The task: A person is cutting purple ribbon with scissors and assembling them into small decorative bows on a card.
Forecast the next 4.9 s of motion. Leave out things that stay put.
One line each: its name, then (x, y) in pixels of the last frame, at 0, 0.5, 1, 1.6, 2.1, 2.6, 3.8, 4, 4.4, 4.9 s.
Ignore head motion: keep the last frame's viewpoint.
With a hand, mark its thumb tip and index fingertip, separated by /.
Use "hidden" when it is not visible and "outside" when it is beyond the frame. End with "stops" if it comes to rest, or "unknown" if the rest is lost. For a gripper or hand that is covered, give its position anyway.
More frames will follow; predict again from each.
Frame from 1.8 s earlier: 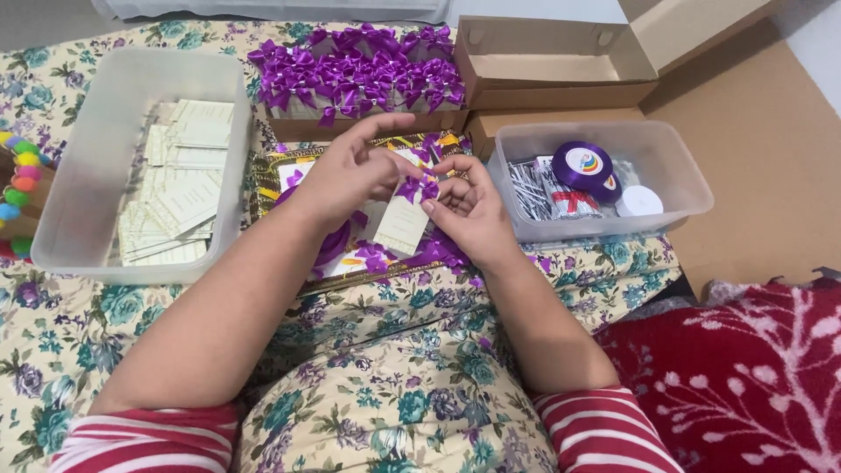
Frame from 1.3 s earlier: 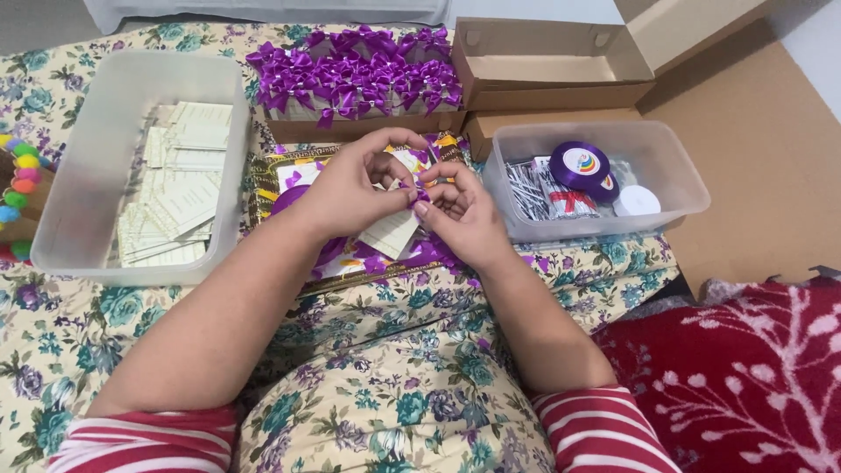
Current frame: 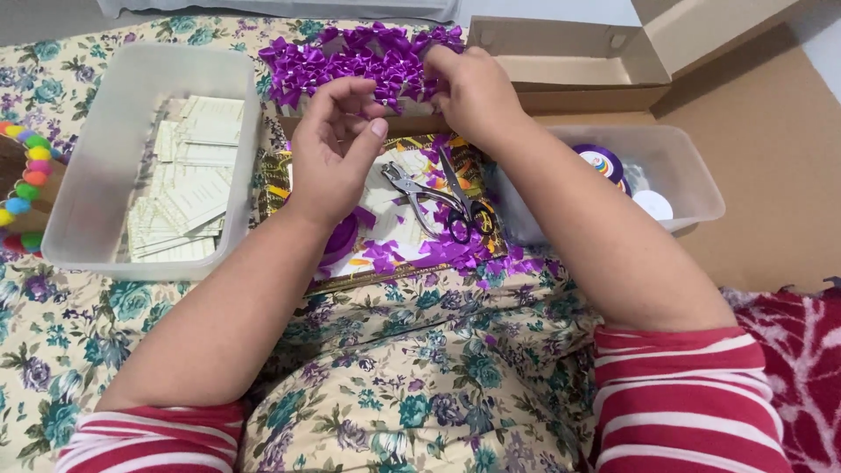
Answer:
purple satin ribbon piece: hidden hidden hidden (400, 146) (399, 161) (410, 183) (425, 170) (428, 170) stops
left hand: (379, 129)/(371, 88) (372, 126)/(366, 86) (364, 120)/(358, 87) (386, 131)/(398, 146) (406, 150)/(408, 139) (419, 185)/(405, 149) (414, 191)/(424, 140) (416, 194)/(422, 134) (411, 198)/(422, 183) (411, 207)/(422, 188)
right hand: (444, 99)/(432, 72) (462, 93)/(429, 67) (363, 230)/(376, 203) (429, 134)/(423, 127) (413, 180)/(413, 168) (423, 152)/(423, 151) (448, 132)/(444, 148) stops

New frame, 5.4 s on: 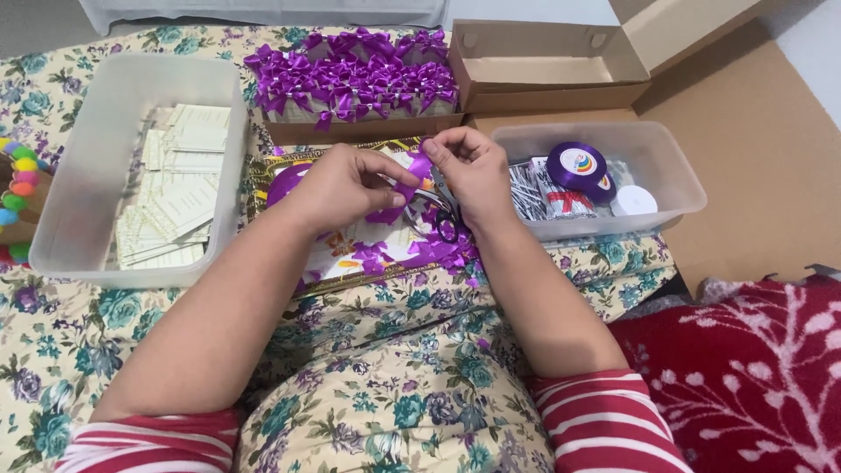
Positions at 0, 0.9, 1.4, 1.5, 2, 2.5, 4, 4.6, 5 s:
black-handled scissors: (444, 213) (444, 213) (444, 213) (432, 179) (433, 183) (457, 166) (446, 249) (443, 250) (483, 220)
purple satin ribbon piece: (417, 171) (418, 170) (404, 144) (398, 135) (401, 134) (408, 136) (435, 187) (437, 188) (403, 123)
left hand: (397, 209)/(409, 188) (402, 204)/(412, 188) (394, 180)/(400, 163) (392, 172)/(396, 152) (397, 175)/(399, 148) (402, 186)/(404, 150) (404, 237)/(426, 203) (405, 241)/(429, 205) (384, 146)/(407, 135)
right hand: (426, 143)/(431, 145) (427, 139)/(429, 146) (443, 148)/(437, 137) (445, 183)/(437, 169) (453, 214)/(453, 191) (481, 209)/(477, 179) (462, 288)/(441, 255) (454, 286)/(440, 258) (461, 249)/(467, 212)

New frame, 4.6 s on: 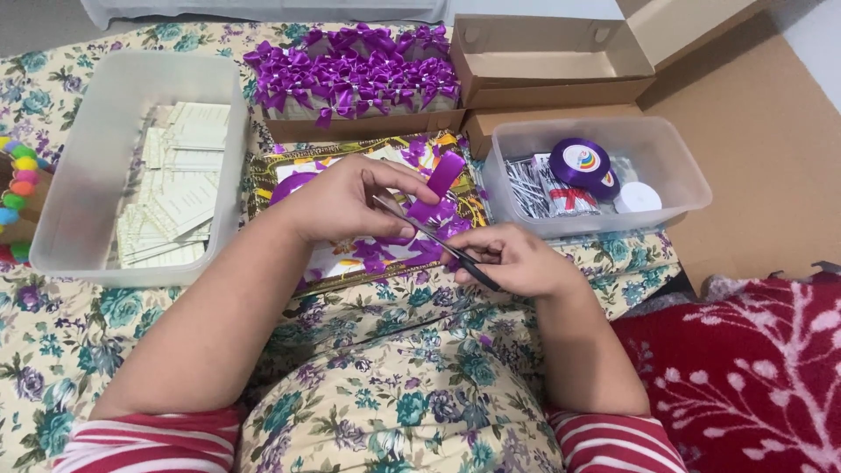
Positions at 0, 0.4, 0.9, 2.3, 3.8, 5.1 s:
black-handled scissors: (444, 246) (485, 215) (474, 148) (471, 197) (492, 177) (475, 175)
purple satin ribbon piece: (438, 184) (403, 119) (419, 139) (402, 198) stops
left hand: (406, 237)/(430, 201) (384, 142)/(407, 131) (397, 166)/(419, 146) (412, 217)/(426, 180) (403, 205)/(407, 199) (404, 216)/(411, 216)
right hand: (456, 282)/(441, 254) (462, 245)/(468, 208) (420, 176)/(448, 158) (433, 228)/(443, 191) (433, 205)/(461, 178) (426, 210)/(446, 195)

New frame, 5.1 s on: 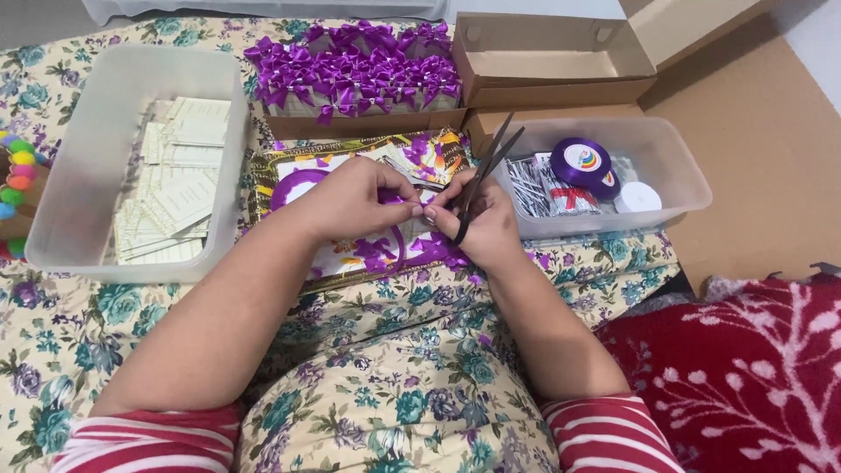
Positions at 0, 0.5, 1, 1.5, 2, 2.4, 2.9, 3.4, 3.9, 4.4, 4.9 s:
black-handled scissors: (478, 177) (433, 221) (428, 220) (425, 217) (422, 215) (421, 214) (421, 213) (422, 210) (446, 193) (441, 183) (416, 201)
purple satin ribbon piece: (405, 198) (388, 160) (380, 174) (379, 173) (380, 173) (379, 173) (379, 174) (380, 172) (393, 169) (399, 145) (398, 142)
left hand: (405, 217)/(413, 217) (388, 169)/(393, 167) (391, 187)/(393, 186) (390, 185)/(391, 186) (391, 189)/(394, 188) (390, 190)/(393, 190) (389, 191)/(393, 190) (392, 189)/(394, 190) (399, 182)/(408, 169) (389, 146)/(389, 135) (399, 144)/(379, 163)
right hand: (427, 211)/(448, 196) (413, 248)/(416, 224) (411, 255)/(418, 232) (411, 249)/(423, 235) (407, 250)/(423, 234) (405, 249)/(423, 234) (401, 245)/(427, 235) (403, 239)/(430, 236) (416, 228)/(423, 186) (412, 217)/(450, 206) (419, 248)/(430, 228)

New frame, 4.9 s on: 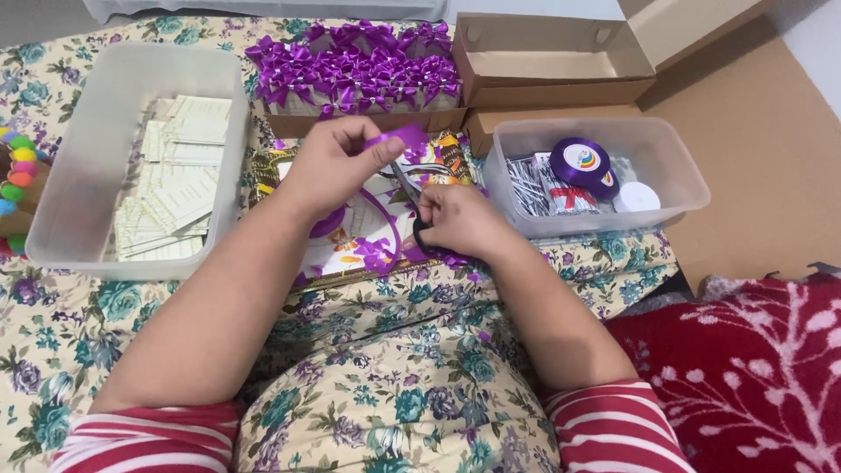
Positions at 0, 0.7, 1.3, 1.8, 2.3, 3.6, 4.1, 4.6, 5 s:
black-handled scissors: (415, 200) (421, 221) stops
purple satin ribbon piece: (398, 141) (404, 173) (414, 175) (413, 169) (414, 168) (409, 178) stops
left hand: (399, 142)/(378, 162) (392, 179)/(393, 195) (404, 192)/(405, 179) (405, 175)/(405, 158) (406, 191)/(405, 162) (400, 192)/(404, 156) (399, 193)/(401, 171) stops
right hand: (419, 247)/(430, 227) (428, 163)/(418, 148) (418, 187)/(417, 173) (411, 188)/(423, 175) (413, 184)/(422, 167) (416, 185)/(414, 165) (416, 190)/(418, 168) (416, 193)/(420, 152) (422, 190)/(425, 152)

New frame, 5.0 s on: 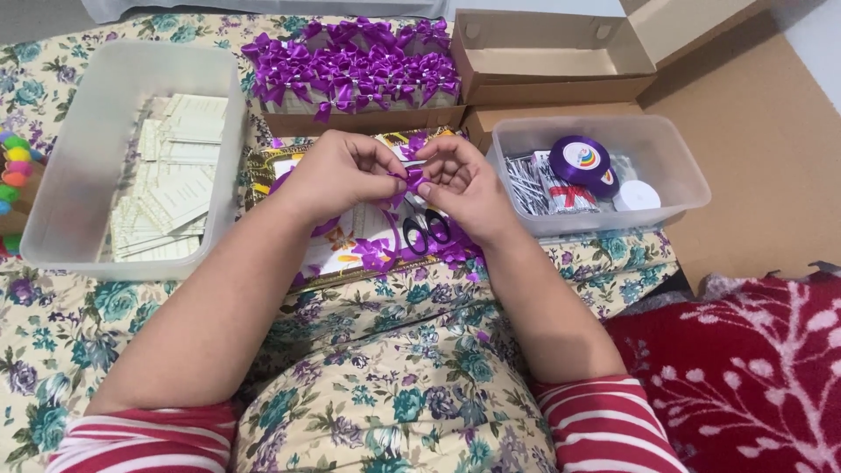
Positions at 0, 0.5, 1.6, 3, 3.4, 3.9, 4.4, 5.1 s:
silver twist tie: hidden hidden (412, 165) (413, 167) (408, 175) (407, 184) (410, 191) (416, 185)
right hand: (421, 189)/(424, 150) (531, 163)/(542, 163) (426, 174)/(425, 164) (422, 185)/(413, 180) (424, 184)/(412, 171) (416, 185)/(416, 170) (419, 183)/(420, 171) (424, 172)/(423, 165)

